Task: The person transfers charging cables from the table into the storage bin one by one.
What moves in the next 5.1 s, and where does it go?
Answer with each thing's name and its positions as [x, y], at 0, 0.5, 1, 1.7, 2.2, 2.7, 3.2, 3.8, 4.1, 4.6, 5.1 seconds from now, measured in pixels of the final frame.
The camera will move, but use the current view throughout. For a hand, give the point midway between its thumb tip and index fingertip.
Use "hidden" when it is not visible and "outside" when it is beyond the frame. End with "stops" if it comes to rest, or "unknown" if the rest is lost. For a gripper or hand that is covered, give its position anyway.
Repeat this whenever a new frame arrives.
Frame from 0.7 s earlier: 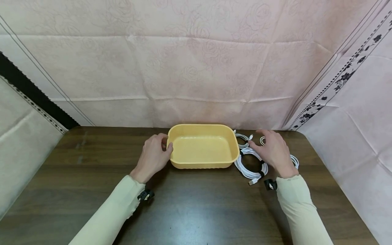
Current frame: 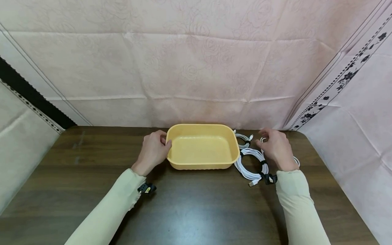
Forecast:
right hand: [257, 137] [258, 136] [264, 137] [268, 140] [271, 143] [271, 145] stops

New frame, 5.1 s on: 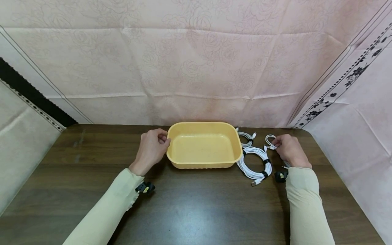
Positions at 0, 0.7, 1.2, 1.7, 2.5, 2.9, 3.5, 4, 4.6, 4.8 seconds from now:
small coiled white charging cable: [273, 141] [273, 139] [272, 137] [272, 136] [270, 135] [269, 133] [268, 133] [266, 131] stops
right hand: [275, 147] [275, 144] [274, 142] [274, 141] [274, 139] [272, 138] [271, 138] [270, 137] stops

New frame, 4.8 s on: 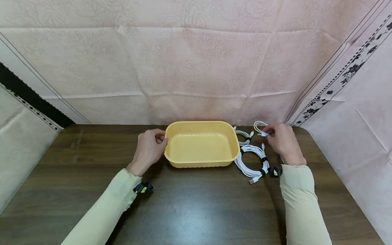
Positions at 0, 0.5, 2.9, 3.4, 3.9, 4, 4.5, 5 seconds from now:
small coiled white charging cable: [262, 128] [259, 128] [250, 124] [248, 124] [246, 124] [245, 124] [243, 125] [240, 125]
right hand: [265, 134] [264, 133] [255, 130] [253, 129] [251, 130] [251, 130] [249, 130] [245, 131]

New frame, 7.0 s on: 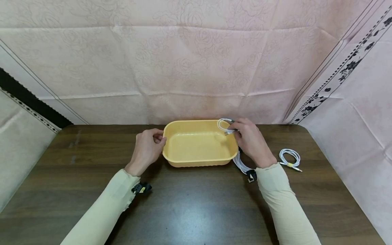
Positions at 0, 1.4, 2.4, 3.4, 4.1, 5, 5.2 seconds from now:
small coiled white charging cable: [226, 126] [219, 131] [215, 133] [214, 134] [212, 135] stops
right hand: [231, 131] [224, 136] [221, 137] [219, 137] [218, 138] [218, 140] [219, 141]

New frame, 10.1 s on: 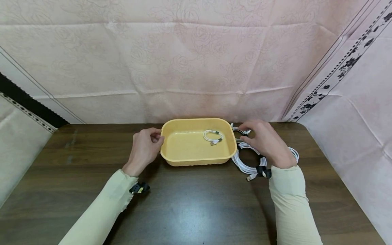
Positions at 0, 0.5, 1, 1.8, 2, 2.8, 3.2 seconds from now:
right hand: [239, 134] [246, 134] [252, 135] [257, 136] [257, 136] [263, 137] [265, 139]

